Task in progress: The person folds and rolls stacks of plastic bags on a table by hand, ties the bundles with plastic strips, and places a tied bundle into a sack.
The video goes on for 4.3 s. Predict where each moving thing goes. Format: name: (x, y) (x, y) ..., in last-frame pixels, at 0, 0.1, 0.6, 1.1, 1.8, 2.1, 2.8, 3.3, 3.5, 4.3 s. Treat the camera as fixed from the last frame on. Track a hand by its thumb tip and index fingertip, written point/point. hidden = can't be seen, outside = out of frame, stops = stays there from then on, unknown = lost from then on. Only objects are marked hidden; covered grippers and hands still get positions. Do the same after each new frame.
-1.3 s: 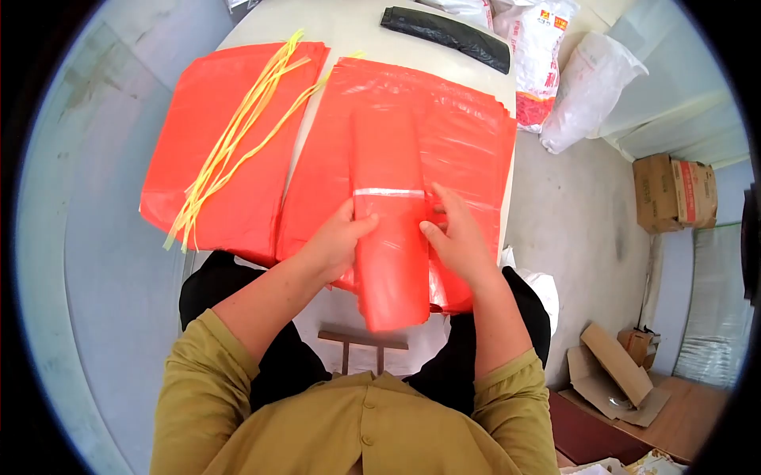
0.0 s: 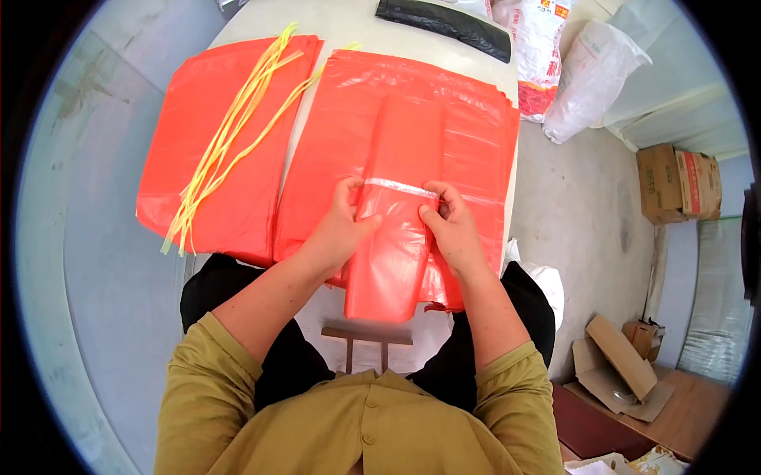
tied bundle of red plastic bags: (396, 207) (396, 206) (402, 204) (401, 206) (400, 206) (402, 205) (403, 206) (408, 205) (417, 205) (558, 288)
left hand: (380, 214)/(364, 182) (379, 213)/(364, 184) (386, 219)/(371, 181) (378, 227)/(365, 176) (375, 225)/(364, 182) (380, 225)/(376, 187) (378, 225)/(375, 185) (391, 219)/(368, 181) (397, 253)/(374, 205) (386, 231)/(392, 184)
right hand: (421, 207)/(424, 185) (420, 207)/(424, 186) (425, 206)/(429, 185) (380, 240)/(383, 197) (380, 236)/(377, 196) (382, 232)/(378, 194) (377, 236)/(376, 196) (419, 242)/(444, 193) (426, 241)/(453, 192) (567, 317)/(575, 271)

